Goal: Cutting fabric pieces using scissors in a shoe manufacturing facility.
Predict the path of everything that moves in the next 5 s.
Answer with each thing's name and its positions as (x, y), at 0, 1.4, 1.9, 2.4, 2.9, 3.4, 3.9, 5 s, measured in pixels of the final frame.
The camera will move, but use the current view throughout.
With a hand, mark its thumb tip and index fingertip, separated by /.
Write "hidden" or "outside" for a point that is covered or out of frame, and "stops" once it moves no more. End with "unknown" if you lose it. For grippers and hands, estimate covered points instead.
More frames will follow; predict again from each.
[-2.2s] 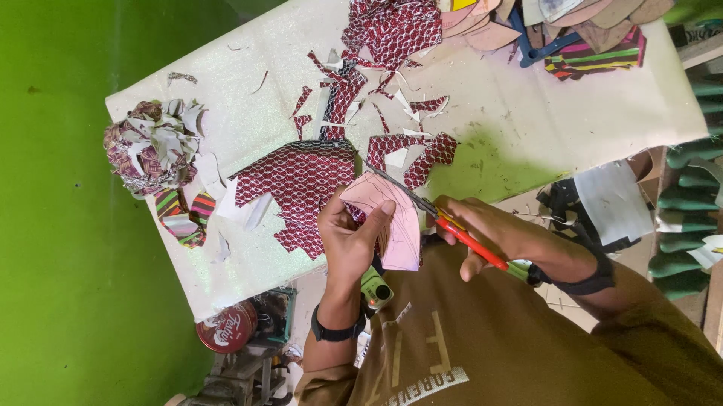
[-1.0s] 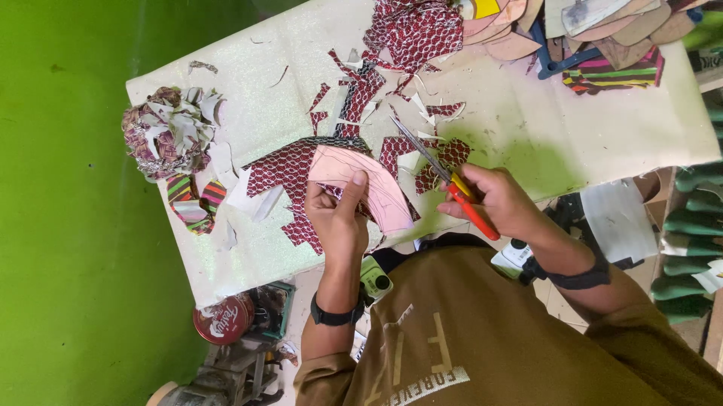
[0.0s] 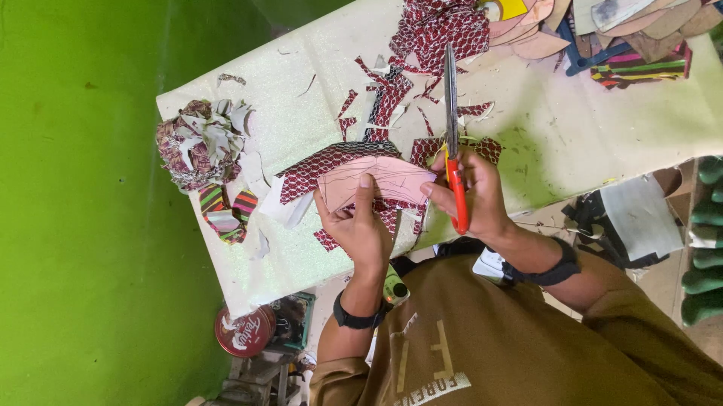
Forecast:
red and yellow handled scissors: (453, 156) (329, 180) (373, 159) (393, 237) (422, 217) (442, 208) (464, 210) (494, 212)
pink template with maroon patterned fabric: (374, 183) (327, 251) (300, 215) (290, 179) (333, 161) (355, 157) (370, 160) (403, 165)
left hand: (364, 179)/(344, 173) (323, 291)/(329, 270) (320, 261)/(315, 230) (321, 217)/(305, 185) (363, 195)/(348, 163) (388, 191)/(374, 159) (408, 191)/(374, 147) (442, 199)/(405, 151)
right hand: (426, 190)/(436, 171) (332, 218)/(335, 193) (362, 195)/(366, 182) (396, 281)/(383, 249) (434, 261)/(415, 231) (461, 252)/(440, 229) (474, 252)/(463, 226) (547, 259)/(488, 230)

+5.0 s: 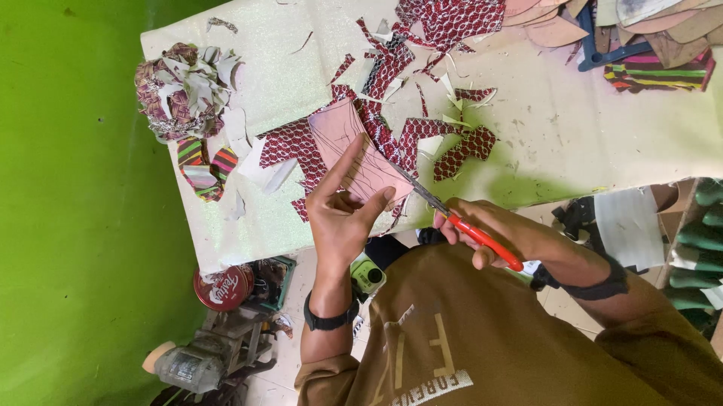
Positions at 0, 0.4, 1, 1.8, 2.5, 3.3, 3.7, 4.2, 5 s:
red and yellow handled scissors: (445, 211) (442, 208) (434, 207) (418, 206) (415, 205) (414, 204) (415, 203) (425, 207) (445, 135)
pink template with maroon patterned fabric: (356, 152) (354, 151) (350, 155) (339, 164) (340, 163) (338, 163) (339, 163) (333, 162) (361, 157)
left hand: (393, 191)/(359, 138) (392, 189)/(357, 135) (385, 192)/(353, 140) (375, 199)/(341, 148) (379, 199)/(342, 147) (375, 200)/(341, 150) (379, 201)/(342, 149) (372, 196)/(333, 145) (400, 188)/(363, 144)
right hand: (481, 266)/(441, 227) (481, 269)/(437, 225) (472, 273)/(433, 225) (447, 269)/(422, 224) (443, 266)/(415, 223) (438, 255)/(421, 227) (446, 261)/(421, 227) (451, 265)/(430, 226) (413, 182)/(423, 158)

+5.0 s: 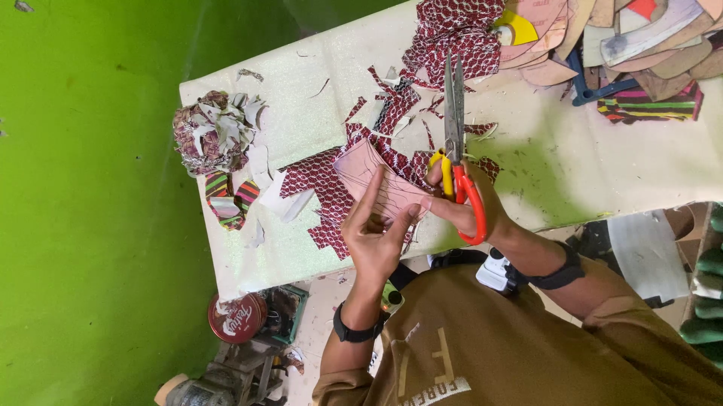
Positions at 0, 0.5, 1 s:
red and yellow handled scissors: (455, 161) (457, 167) (454, 180)
pink template with maroon patterned fabric: (380, 180) (384, 184) (388, 195)
left hand: (415, 208)/(381, 169) (400, 201)/(370, 170) (392, 203)/(391, 204)
right hand: (426, 204)/(436, 182) (428, 203)/(439, 185) (431, 214)/(443, 198)

